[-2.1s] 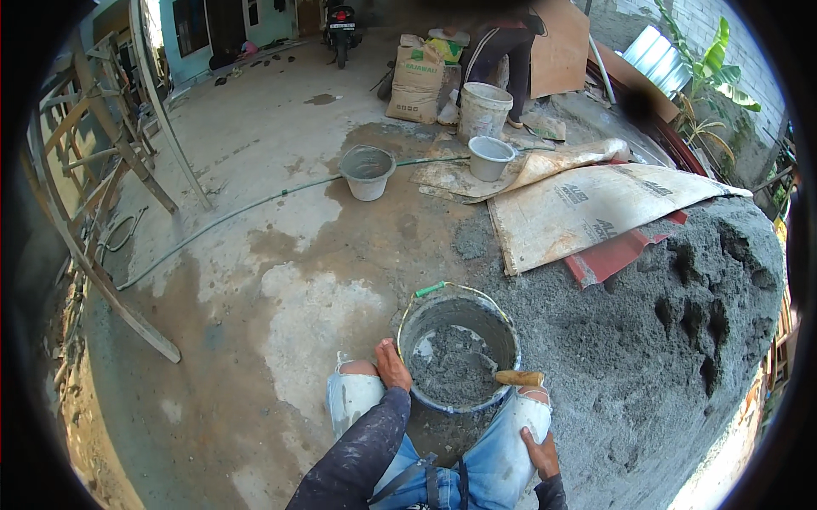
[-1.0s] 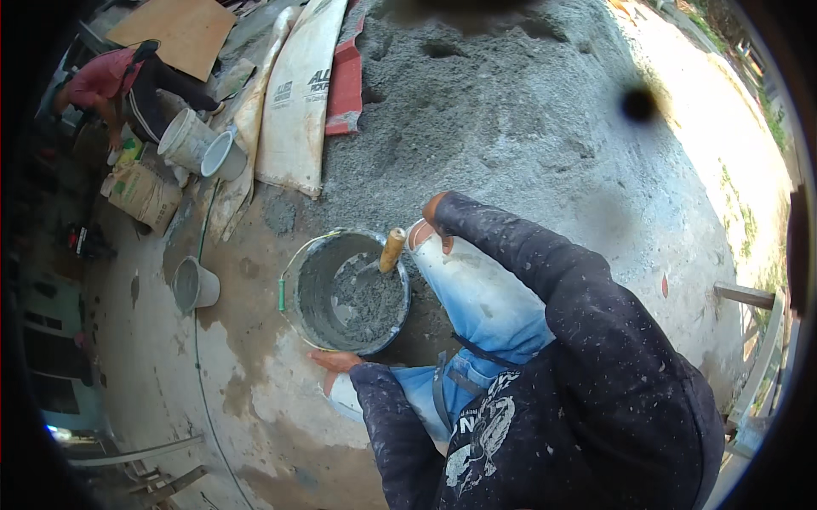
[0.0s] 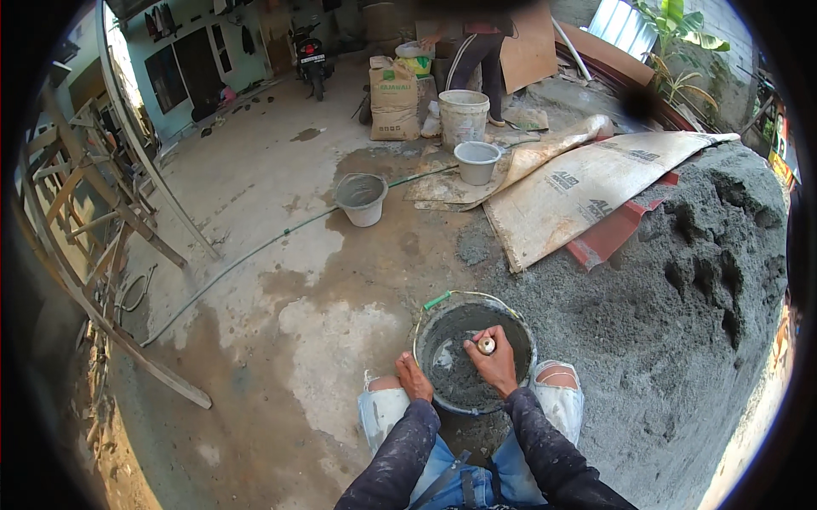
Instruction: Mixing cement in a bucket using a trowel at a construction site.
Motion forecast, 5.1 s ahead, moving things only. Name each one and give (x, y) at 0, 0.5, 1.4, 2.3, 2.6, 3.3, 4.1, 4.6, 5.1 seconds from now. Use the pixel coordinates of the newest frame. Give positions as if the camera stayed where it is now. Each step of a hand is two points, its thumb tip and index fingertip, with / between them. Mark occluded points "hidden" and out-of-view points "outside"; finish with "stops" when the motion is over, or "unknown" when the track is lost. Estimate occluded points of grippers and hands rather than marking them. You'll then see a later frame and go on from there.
steel trowel with wooden handle: (483, 349) (521, 316) (481, 331) stops
right hand: (469, 340)/(484, 337) (521, 296)/(523, 306) (484, 315)/(497, 302) (560, 375)/(570, 351) (415, 210)/(393, 89) unknown

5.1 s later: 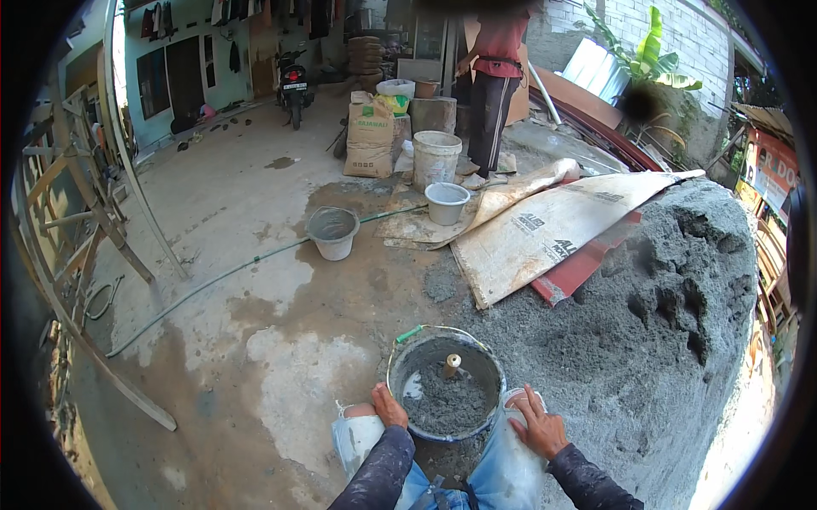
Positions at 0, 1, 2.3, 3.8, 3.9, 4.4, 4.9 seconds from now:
steel trowel with wooden handle: (451, 368) (422, 382) (479, 346) (450, 374) (444, 361) (459, 363) (480, 371)
right hand: (508, 423)/(519, 397) (408, 370)/(419, 372) (475, 329)/(478, 340) (443, 360)/(447, 369) (438, 349)/(441, 357) (453, 347)/(454, 356) (476, 360)/(480, 371)

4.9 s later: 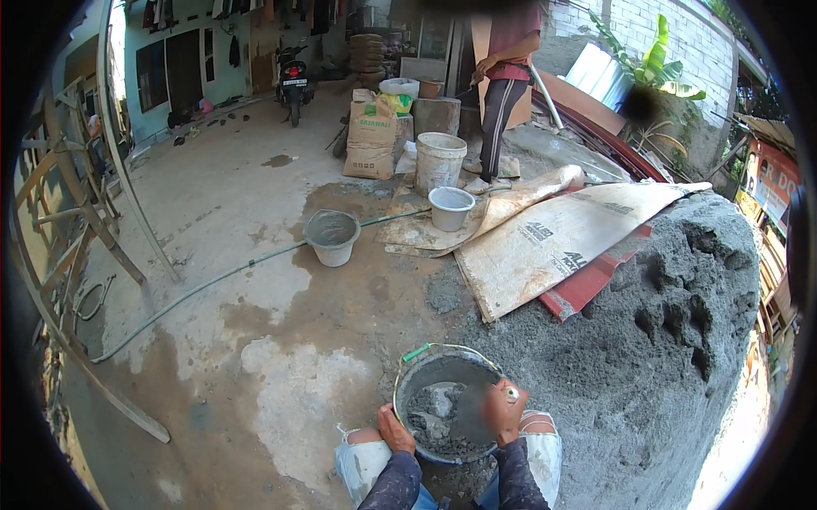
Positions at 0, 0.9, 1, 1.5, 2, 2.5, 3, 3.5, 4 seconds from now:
steel trowel with wooden handle: (498, 400) (449, 389) (456, 390) (450, 371) (457, 399) (442, 379) (438, 380) (510, 390) (455, 373)
right hand: (490, 383)/(493, 396) (434, 374)/(437, 387) (444, 378)/(448, 388) (440, 357)/(444, 365) (448, 385)/(450, 394) (433, 367)/(438, 374) (423, 369)/(428, 378) (501, 370)/(506, 380) (443, 355)/(448, 364)

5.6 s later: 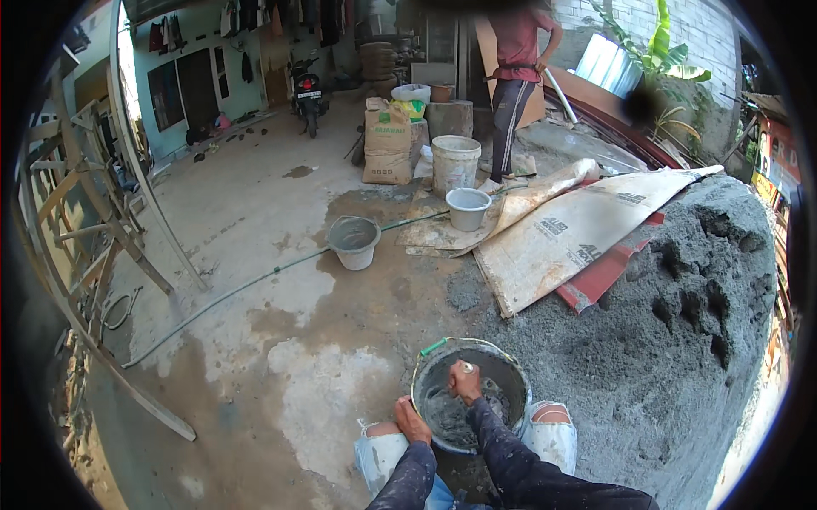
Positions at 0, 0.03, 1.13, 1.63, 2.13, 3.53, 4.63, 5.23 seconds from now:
steel trowel with wooden handle: (462, 376) (453, 382) (483, 388) (483, 388) (492, 370) (482, 395) (486, 403) (482, 367)
right hand: (452, 368)/(455, 374) (440, 373)/(444, 379) (481, 366)/(485, 375) (475, 374)/(479, 382) (488, 345)/(492, 356) (471, 378)/(478, 386) (482, 382)/(486, 390) (469, 343)/(472, 352)

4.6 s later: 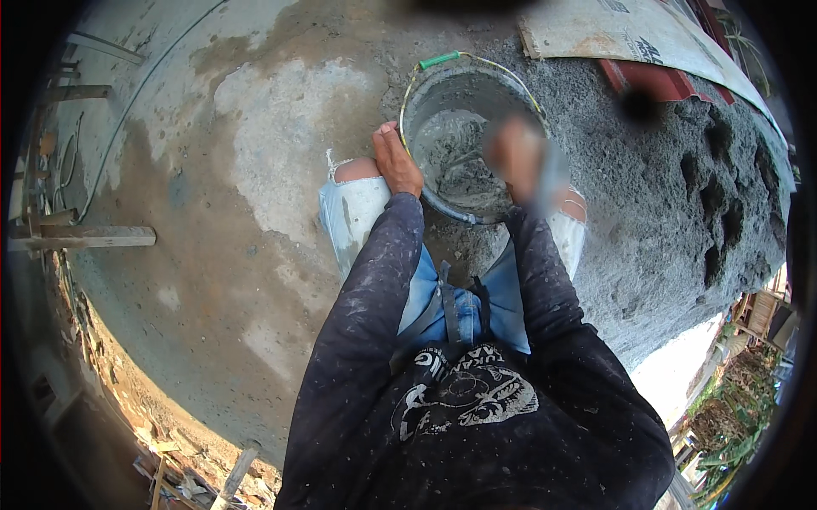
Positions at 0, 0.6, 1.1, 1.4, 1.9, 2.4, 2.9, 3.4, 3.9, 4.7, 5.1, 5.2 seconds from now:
steel trowel with wooden handle: (503, 156) (513, 106) (472, 130) (559, 146) (487, 94) (495, 103) (534, 155) (525, 160) (547, 184) (701, 302) (703, 224) (715, 242)
left hand: (383, 125)/(398, 122) (379, 128)/(394, 123) (387, 120)/(399, 118) (374, 122)/(386, 120) (395, 111)/(399, 120) (399, 110)/(406, 124) (409, 114)/(421, 132) (404, 115)/(413, 134) (385, 116)/(385, 120) (363, 111)/(361, 121) (339, 124)/(355, 141) (370, 118)/(374, 129)
right hand: (505, 125)/(508, 139) (503, 68)/(504, 80) (456, 116)/(470, 123) (565, 112)/(566, 129) (483, 70)/(496, 87) (503, 99)/(506, 97) (522, 159)/(543, 167) (543, 187)/(556, 169) (556, 232)/(568, 224) (698, 311)/(689, 309) (709, 235)/(701, 232) (711, 235)/(705, 232)

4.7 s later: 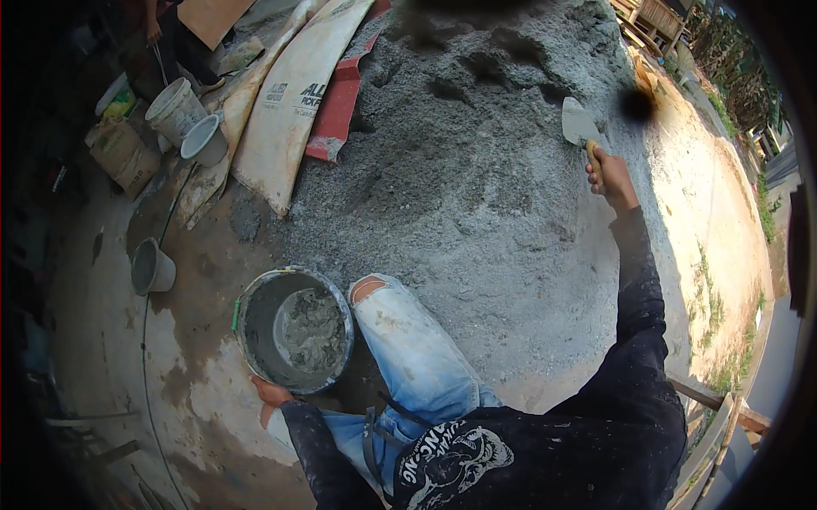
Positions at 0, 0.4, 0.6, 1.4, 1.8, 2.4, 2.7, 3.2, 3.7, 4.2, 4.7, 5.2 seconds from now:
steel trowel with wooden handle: (583, 135) (503, 95) (533, 81) (475, 123) (422, 166) (343, 285) (358, 257) (312, 278) (341, 303) (360, 266) (402, 280) (508, 143)
left hand: (249, 372)/(261, 371) (245, 391)/(267, 387) (252, 374)/(267, 371) (251, 370)/(264, 367) (255, 360)/(266, 356) (256, 356)/(267, 349) (258, 362)/(270, 355) (256, 364)/(271, 357) (258, 366)/(273, 361) (258, 371)/(274, 366) stops
right hand: (592, 144)/(586, 156) (516, 92)/(512, 101) (524, 84)/(519, 91) unknown

